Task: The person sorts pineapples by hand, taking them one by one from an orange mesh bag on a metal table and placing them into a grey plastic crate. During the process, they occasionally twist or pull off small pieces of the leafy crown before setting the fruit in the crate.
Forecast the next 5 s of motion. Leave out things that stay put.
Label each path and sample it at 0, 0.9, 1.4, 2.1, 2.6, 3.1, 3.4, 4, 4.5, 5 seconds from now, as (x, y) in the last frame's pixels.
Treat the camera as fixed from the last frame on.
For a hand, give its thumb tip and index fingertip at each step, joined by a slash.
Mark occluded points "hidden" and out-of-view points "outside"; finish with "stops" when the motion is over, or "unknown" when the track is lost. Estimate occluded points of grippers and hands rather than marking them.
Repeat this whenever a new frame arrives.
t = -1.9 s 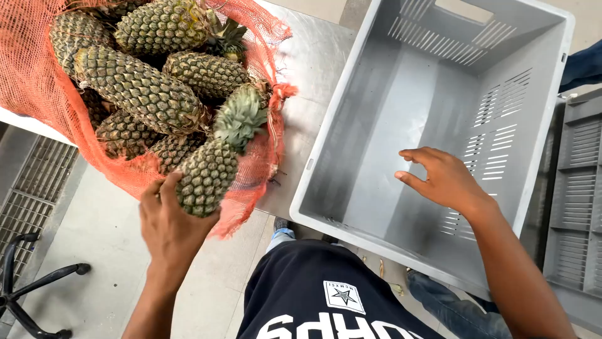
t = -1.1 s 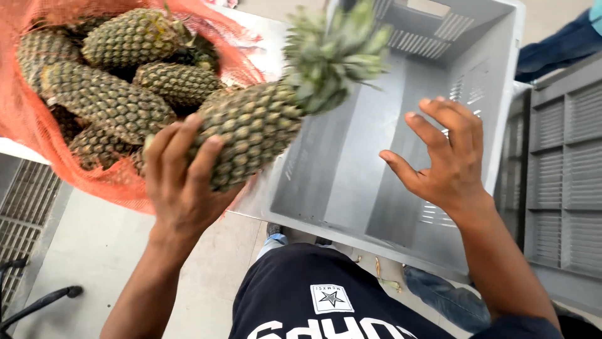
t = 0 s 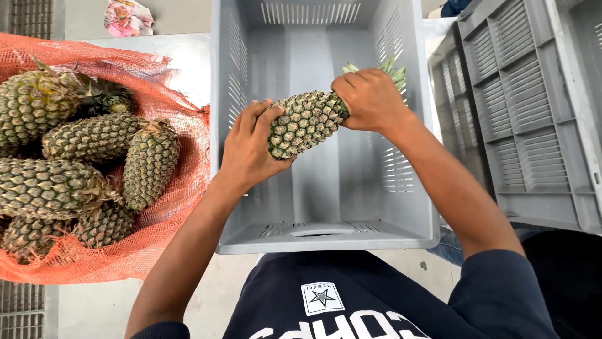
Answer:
green pineapple with stem: (303, 122) (300, 115) (299, 107) (287, 95) (289, 108) (323, 122) (354, 132) (353, 138) (330, 108) (301, 112)
leafy pineapple crown: (374, 83) (370, 97) (362, 93) (355, 81) (493, 156) (434, 242) (384, 231) hidden hidden hidden
pineapple leaf scraps: hidden hidden hidden hidden (277, 189) (326, 211) (347, 211) (371, 212) (358, 165) (353, 184)
left hand: (290, 156)/(278, 109) (293, 144)/(273, 104) (292, 141)/(270, 96) (297, 133)/(250, 92) (286, 142)/(264, 108) (296, 159)/(314, 130) (338, 161)/(339, 129) (346, 179)/(340, 134) (337, 130)/(318, 92) (299, 139)/(292, 109)
right hand: (337, 106)/(342, 91) (342, 95)/(345, 81) (334, 90)/(341, 78) (328, 60)/(364, 47) (529, 176)/(525, 133) (463, 240)/(452, 232) (404, 211)/(391, 209) (498, 246)/(498, 252) (370, 132)/(354, 125) (342, 150)/(335, 159)

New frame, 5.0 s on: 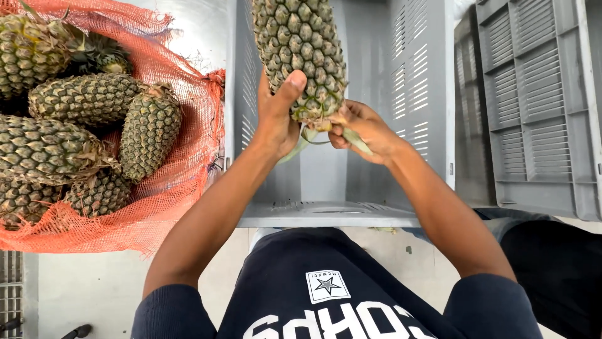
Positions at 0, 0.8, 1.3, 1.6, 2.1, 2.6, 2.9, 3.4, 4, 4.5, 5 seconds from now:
green pineapple with stem: (301, 52) (295, 59) (293, 56) (306, 63) (305, 70) (229, 24) (262, 31) (263, 42) (209, 39) (232, 53) (228, 72)
pineapple leaf scraps: (350, 138) (344, 155) (340, 139) (350, 141) (346, 149) (345, 134) (321, 130) (326, 122) (330, 141) (324, 125) (318, 111)
left hand: (298, 78)/(290, 51) (274, 64)/(304, 54) (259, 59)/(292, 42) (266, 68)/(308, 48) (267, 73)/(301, 52) (188, 18)/outside (280, 70)/(245, 41) (267, 55)/(241, 37) (182, 39)/(211, 15) (214, 56)/(239, 37) (221, 83)/(234, 63)
right hand: (340, 104)/(331, 116) (341, 118)/(325, 121) (347, 125)/(341, 137) (365, 141)/(354, 145) (353, 150)/(355, 150) (344, 124)/(340, 103) (312, 116)/(319, 119) (325, 126)/(327, 141) (323, 146)/(327, 155) (270, 153)/(271, 134) (266, 144)/(261, 135)

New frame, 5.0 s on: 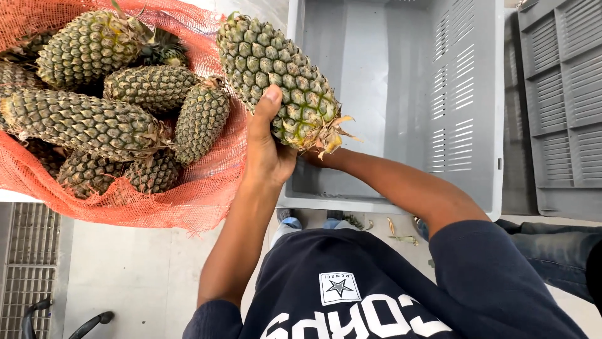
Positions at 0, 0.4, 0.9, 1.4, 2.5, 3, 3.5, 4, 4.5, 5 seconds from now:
green pineapple with stem: (278, 83) (278, 74) (325, 73) (341, 87) (375, 129) (378, 148) (391, 157) (342, 177) stops
pineapple leaf scraps: (358, 121) (354, 110) (523, 244) (425, 231) (419, 232) hidden hidden hidden hidden hidden
small brownish-green pineapple: (201, 121) (201, 121) (201, 121) (201, 121) (201, 121) (201, 121) (201, 121) (201, 121) (142, 118) (150, 120)
left hand: (273, 94)/(282, 74) (270, 82)/(286, 65) (310, 78)/(307, 56) (330, 85)/(316, 65) (397, 129)/(357, 118) (395, 151)/(352, 142) (391, 167)/(378, 149) (238, 91)/(223, 80) (184, 140)/(139, 97) (189, 137)/(145, 100)
right hand: (298, 151)/(293, 141) (352, 123)/(355, 120) (524, 229)/(514, 230) (440, 231)/(432, 227) (414, 231)/(411, 237) unknown

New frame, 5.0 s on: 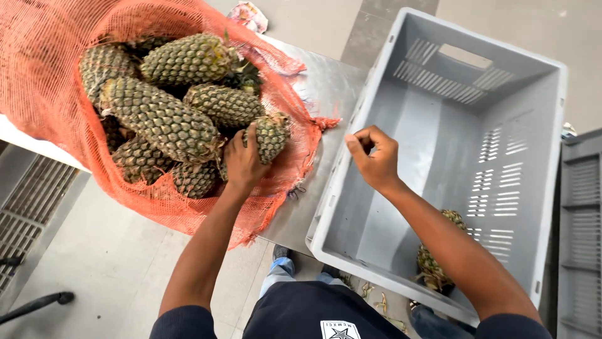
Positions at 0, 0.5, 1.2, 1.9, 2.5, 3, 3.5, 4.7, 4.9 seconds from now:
small brownish-green pineapple: (259, 143) (318, 146) (431, 189) (426, 222) (419, 238) stops
large long pineapple: (160, 119) (160, 119) (160, 119) (160, 119) (160, 119) (160, 119) (190, 121) (228, 122) (272, 148)
left hand: (267, 163)/(252, 123) (319, 172)/(306, 123) (438, 198)/(422, 167) (442, 215)/(417, 216) (440, 197)/(415, 166) (223, 158)/(189, 150) (201, 114)/(155, 121) (261, 142)/(187, 125) (304, 178)/(269, 153)
right hand: (348, 139)/(354, 147) (365, 140)/(333, 124) (465, 183)/(419, 169) (439, 204)/(422, 210) (450, 164)/(456, 155) (265, 142)/(267, 130) (215, 128)/(231, 105) (289, 93)/(267, 105) (313, 106)/(279, 131)

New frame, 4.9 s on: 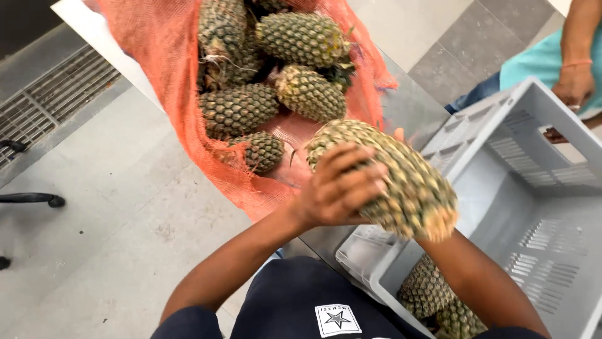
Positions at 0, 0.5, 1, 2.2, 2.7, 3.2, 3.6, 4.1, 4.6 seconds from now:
large long pineapple: (384, 179) (477, 241) (545, 277) (428, 250) (455, 278) stops
medium yellowish-green pineapple: (310, 93) (310, 93) (310, 93) (310, 93) (310, 93) (310, 93) (332, 118) (326, 113) (327, 115)
left hand: (382, 210)/(373, 180) (434, 256)/(464, 280) (517, 272)/(502, 227) (443, 221)/(389, 220) (471, 219)/(458, 205) (322, 125)/(321, 130) (318, 123)/(315, 131) (315, 122)/(314, 126) (311, 124)/(314, 125)
right hand: (405, 136)/(360, 146) (520, 211)/(456, 178) (564, 266)/(549, 224) (429, 229)/(440, 209) (477, 220)/(486, 210) (366, 125)/(369, 115) (333, 110)/(344, 98) (326, 111)/(338, 91) (325, 124)/(341, 95)

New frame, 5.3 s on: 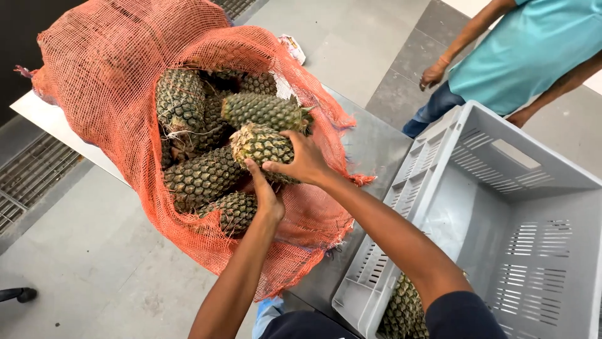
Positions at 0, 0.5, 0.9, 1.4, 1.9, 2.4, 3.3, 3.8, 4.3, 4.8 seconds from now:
medium yellowish-green pineapple: (266, 153) (266, 162) (269, 169) (281, 178) (310, 175) (411, 181) (496, 220) (463, 195) (454, 192) (490, 202)
left hand: (246, 165)/(264, 157) (244, 171)/(267, 163) (243, 175)/(269, 167) (254, 178)/(272, 173) (303, 177)/(294, 167) (391, 199)/(350, 153) (478, 224)/(450, 183) (478, 215)/(460, 185) (479, 213)/(459, 184) (474, 209)/(455, 183)
right hand: (266, 169)/(283, 133) (267, 177)/(281, 141) (268, 184)/(284, 148) (276, 195)/(290, 149) (305, 202)/(326, 151) (366, 212)/(425, 153) (485, 205)/(476, 197) (425, 180)/(418, 188) (433, 183)/(427, 189) (468, 243)/(475, 241)

